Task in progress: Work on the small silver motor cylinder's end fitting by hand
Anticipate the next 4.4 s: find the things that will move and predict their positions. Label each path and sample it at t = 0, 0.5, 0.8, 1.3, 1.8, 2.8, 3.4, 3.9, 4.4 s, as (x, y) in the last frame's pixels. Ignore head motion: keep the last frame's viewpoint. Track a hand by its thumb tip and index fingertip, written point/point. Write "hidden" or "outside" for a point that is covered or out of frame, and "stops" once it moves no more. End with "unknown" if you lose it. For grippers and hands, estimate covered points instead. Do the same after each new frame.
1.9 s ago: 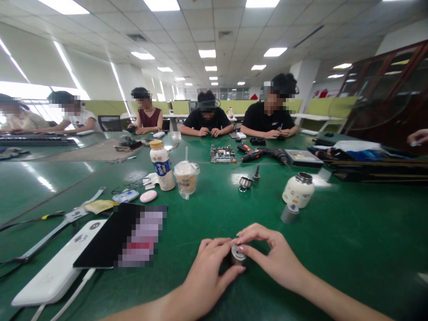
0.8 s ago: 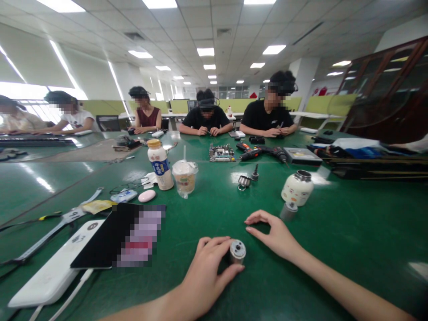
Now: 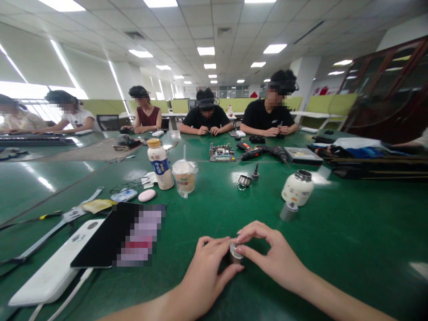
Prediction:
right hand: (238, 245)/(238, 243) (238, 244)/(241, 241) (246, 225)/(249, 222) (244, 227)/(246, 227) (239, 246)/(240, 250) (246, 227)/(248, 225) (240, 246)/(242, 249) (239, 246)/(237, 245) (242, 249)/(233, 244)

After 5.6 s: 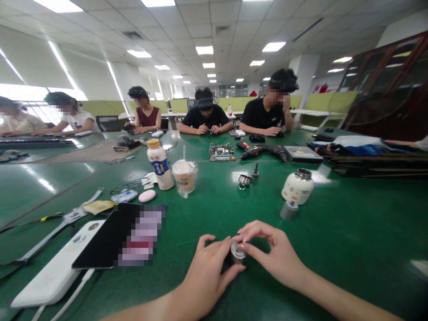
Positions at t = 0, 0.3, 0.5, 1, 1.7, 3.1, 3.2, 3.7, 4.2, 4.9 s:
tiny metal screw: hidden hidden hidden hidden (242, 226) (246, 237) (243, 239) (243, 233) (243, 229) hidden
right hand: (240, 243)/(244, 244) (238, 246)/(240, 247) (239, 246)/(242, 243) (238, 244)/(246, 234) (243, 231)/(245, 227) (255, 227)/(263, 256) (250, 233)/(246, 246) (239, 243)/(236, 246) (245, 232)/(241, 228) (242, 241)/(241, 230)

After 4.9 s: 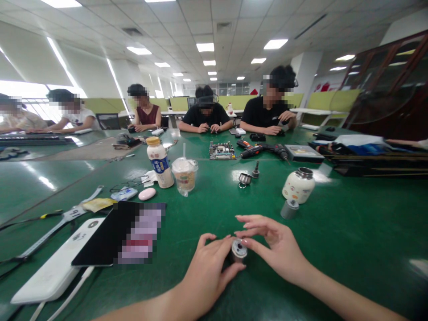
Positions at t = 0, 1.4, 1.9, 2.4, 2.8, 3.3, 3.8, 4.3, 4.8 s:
right hand: (243, 239)/(242, 228) (240, 249)/(235, 243) (241, 249)/(235, 248) (249, 225)/(249, 220) (247, 227)/(246, 217) (243, 244)/(241, 242) (245, 249)/(238, 240) (244, 246)/(239, 243) (242, 248)/(238, 245)

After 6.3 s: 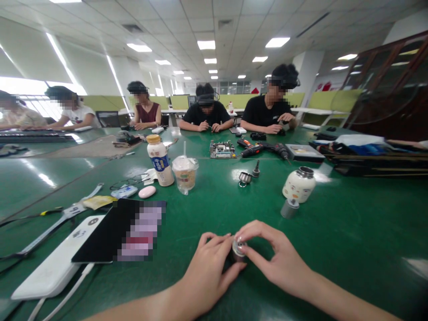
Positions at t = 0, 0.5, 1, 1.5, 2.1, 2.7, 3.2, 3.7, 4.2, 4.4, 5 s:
tiny metal screw: hidden hidden hidden hidden (245, 224) hidden hidden (242, 232) (245, 223) (241, 236) hidden
right hand: (242, 246)/(239, 244) (243, 244)/(238, 239) (245, 247)/(237, 239) (241, 244)/(242, 235) (247, 227)/(247, 216) (244, 245)/(239, 239) (241, 246)/(239, 236) (245, 233)/(249, 229) (246, 225)/(248, 215) (244, 235)/(247, 225) (240, 245)/(243, 242)

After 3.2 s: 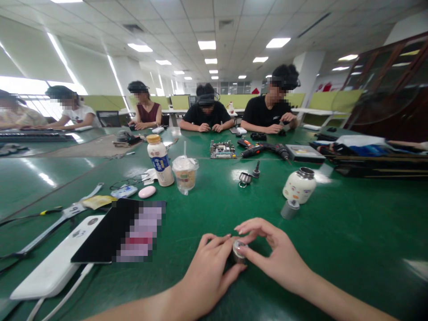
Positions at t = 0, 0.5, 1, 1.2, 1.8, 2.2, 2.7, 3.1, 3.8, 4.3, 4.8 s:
tiny metal screw: hidden (242, 233) (245, 224) (241, 237) hidden hidden hidden hidden (243, 229) hidden hidden
right hand: (241, 247)/(239, 237) (246, 233)/(249, 229) (247, 225)/(249, 215) (244, 236)/(247, 226) (240, 246)/(244, 243) (241, 248)/(241, 242) (242, 245)/(242, 242) (244, 244)/(243, 245) (245, 231)/(244, 222) (241, 241)/(247, 236) (238, 245)/(242, 245)

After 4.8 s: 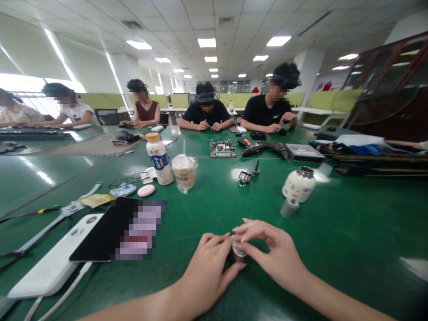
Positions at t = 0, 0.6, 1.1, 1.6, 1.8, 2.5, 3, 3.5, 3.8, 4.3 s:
tiny metal screw: hidden hidden (240, 238) (243, 225) (241, 233) hidden hidden hidden (240, 239) (242, 229)
right hand: (237, 243)/(241, 244) (238, 245)/(244, 246) (243, 237)/(247, 237) (245, 226)/(247, 220) (245, 232)/(250, 229) (244, 246)/(240, 243) (248, 251)/(239, 240) (242, 243)/(242, 234) (245, 240)/(246, 231) (243, 231)/(244, 221)

